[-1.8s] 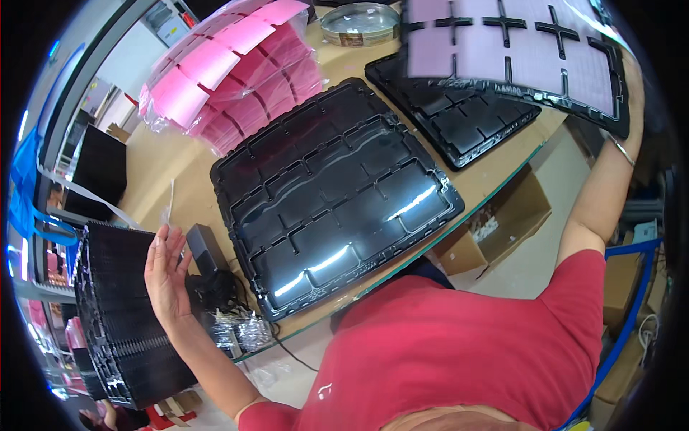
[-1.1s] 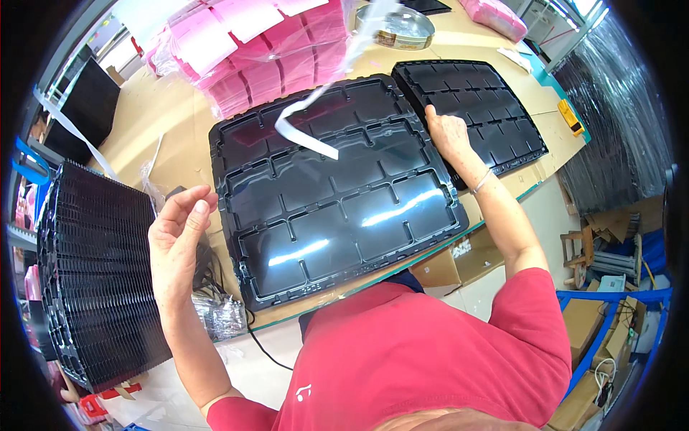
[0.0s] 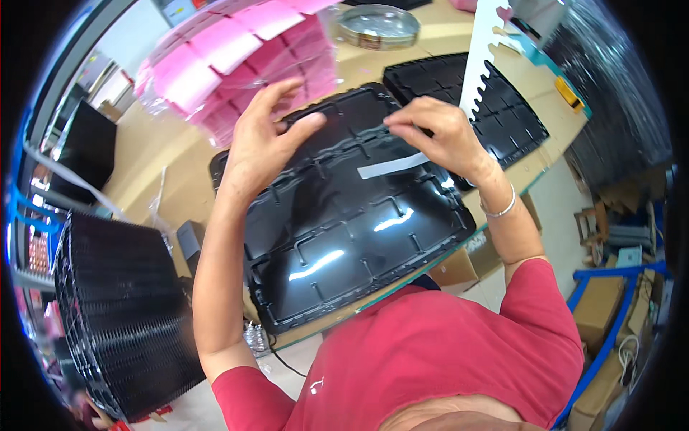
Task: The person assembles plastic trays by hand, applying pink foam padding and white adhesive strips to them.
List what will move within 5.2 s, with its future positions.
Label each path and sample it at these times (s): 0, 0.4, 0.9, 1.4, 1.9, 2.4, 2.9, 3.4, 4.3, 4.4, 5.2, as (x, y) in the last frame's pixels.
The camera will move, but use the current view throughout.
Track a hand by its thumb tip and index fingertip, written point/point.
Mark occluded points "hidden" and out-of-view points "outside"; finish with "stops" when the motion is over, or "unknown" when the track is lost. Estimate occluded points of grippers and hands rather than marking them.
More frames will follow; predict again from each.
long white strip of adhesive tabs: (481, 54) (495, 91) (468, 100) (473, 125) (566, 106) (573, 164) (573, 180) (581, 190) (592, 190) (590, 186) (583, 158)
small white adhesive tab: hidden hidden (466, 145) (531, 132) (370, 103) (366, 103) (362, 103) (366, 105) (363, 103) (364, 102) (377, 67)
left hand: (319, 117)/(299, 83) (499, 139)/(487, 89) (468, 153)/(457, 147) (484, 195)/(473, 165) (493, 246)/(498, 214) (490, 248)/(498, 217) (489, 257)/(502, 228) (489, 261)/(506, 228) (501, 263)/(513, 238) (500, 265)/(512, 238) (495, 254)/(513, 224)
right hand: (399, 130)/(394, 122) (502, 175)/(497, 174) (475, 148)/(471, 141) (534, 136)/(528, 132) (370, 95)/(372, 89) (365, 94)/(364, 89) (364, 107)/(362, 97) (361, 99)/(363, 97) (369, 94)/(365, 90) (365, 95)/(362, 91) (382, 58)/(381, 54)

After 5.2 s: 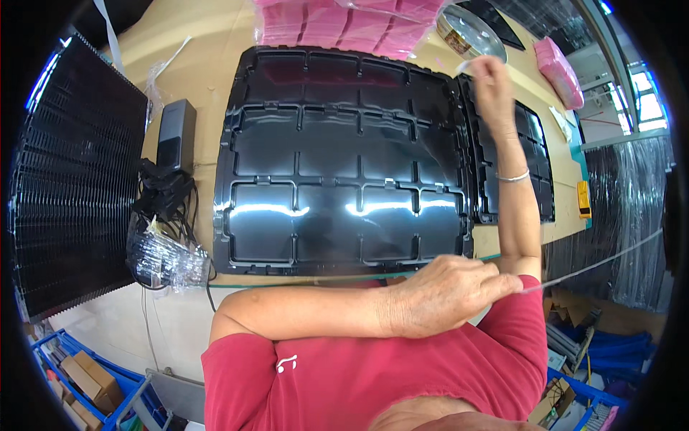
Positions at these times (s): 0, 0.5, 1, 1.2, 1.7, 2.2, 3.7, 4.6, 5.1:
long white strip of adhesive tabs: (603, 261) (532, 192) (560, 169) (570, 187) (597, 258) (589, 215) (594, 227) (551, 202) (565, 229)
small white adhesive tab: (465, 67) (499, 262) hidden hidden hidden hidden hidden hidden hidden
small white adhesive tab: hidden hidden (509, 205) (481, 253) (330, 80) (286, 73) (288, 72) hidden hidden
left hand: (489, 294)/(520, 278) (491, 229)/(497, 205) (487, 222)/(490, 210) (476, 215)/(479, 207) (472, 300)/(478, 290) (453, 281)/(462, 268) (457, 287)/(465, 271) (484, 251)/(486, 242) (481, 256)/(479, 250)
right hand: (472, 63)/(472, 60) (512, 243)/(515, 226) (504, 207)/(516, 208) (478, 254)/(493, 264) (335, 70)/(338, 69) (281, 69)/(289, 62) (288, 58)/(292, 54) (506, 252)/(509, 243) (511, 276)/(515, 275)

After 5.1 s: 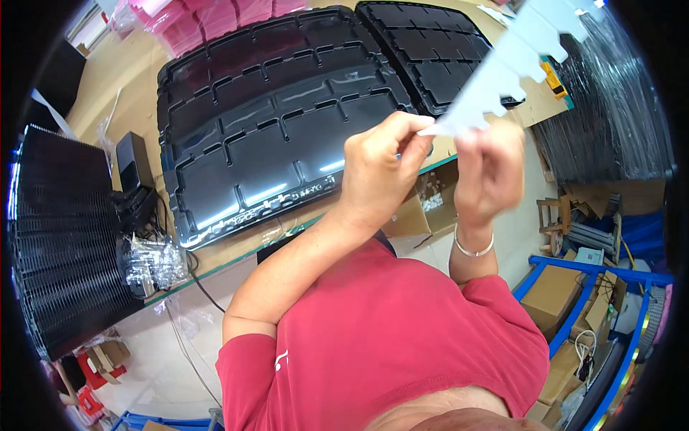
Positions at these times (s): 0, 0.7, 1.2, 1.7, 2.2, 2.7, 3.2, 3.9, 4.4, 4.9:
long white strip of adhesive tabs: (506, 65) (599, 214) (599, 211) (597, 220) (599, 210) (496, 72) (545, 65) (598, 120) (602, 100) (601, 102)
small white adhesive tab: (474, 127) (403, 137) (395, 134) (396, 135) (390, 135) hidden hidden hidden hidden hidden
small white adhesive tab: hidden hidden hidden hidden hidden hidden (488, 148) (234, 175) (241, 173) (240, 178)
left hand: (430, 132)/(424, 127) (490, 260)/(488, 246) (487, 250)/(481, 241) (487, 259)/(488, 247) (497, 258)/(495, 248) (458, 158)/(451, 155) (436, 146)/(430, 143) (453, 246)/(440, 229) (447, 225)/(433, 212) (447, 220)/(426, 214)
right hand: (467, 132)/(473, 130) (407, 126)/(411, 120) (397, 128)/(399, 121) (389, 131)/(391, 124) (390, 124)/(395, 122) (494, 149)/(492, 132) (477, 148)/(494, 160) (217, 178)/(220, 166) (223, 177)/(222, 168) (230, 189)/(224, 171)

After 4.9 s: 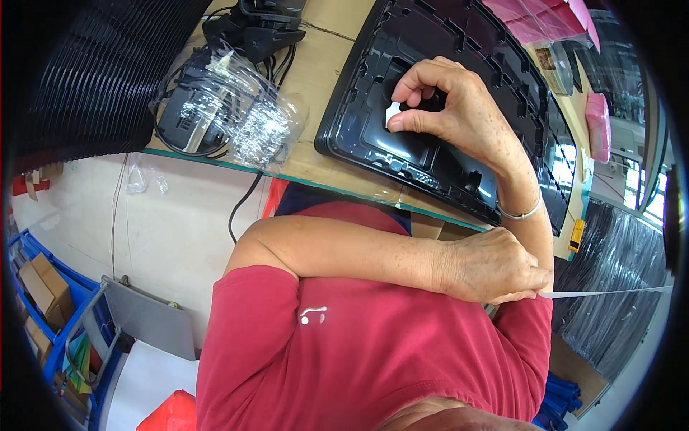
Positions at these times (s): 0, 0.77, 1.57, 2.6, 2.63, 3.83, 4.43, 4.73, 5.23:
long white strip of adhesive tabs: (608, 292) (605, 297) (607, 300) (584, 279) (582, 275) hidden hidden hidden hidden
small white adhesive tab: (392, 114) (389, 119) (467, 91) (509, 225) (509, 225) hidden hidden hidden hidden
left hand: (531, 294)/(524, 281) (529, 298)/(527, 287) (522, 297)/(518, 288) (525, 288)/(526, 283) (526, 284)/(526, 279) (539, 33)/(556, 14) unknown
right hand: (396, 122)/(406, 101) (389, 107)/(401, 99) (484, 81)/(493, 78) (537, 239)/(542, 231) (524, 236)/(529, 228) (573, 42)/(593, 38) (557, 9)/(562, 1) (579, 15)/(583, 13) (547, 2)/outside

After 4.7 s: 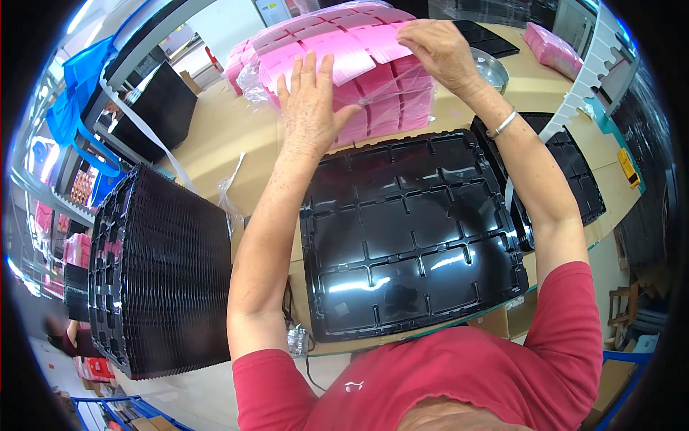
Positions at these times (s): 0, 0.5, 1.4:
left hand: (347, 103)/(327, 54) (348, 107)/(334, 56) (345, 67)/(322, 31)
right hand: (404, 45)/(402, 37) (391, 63)/(379, 39) (383, 35)/(388, 26)

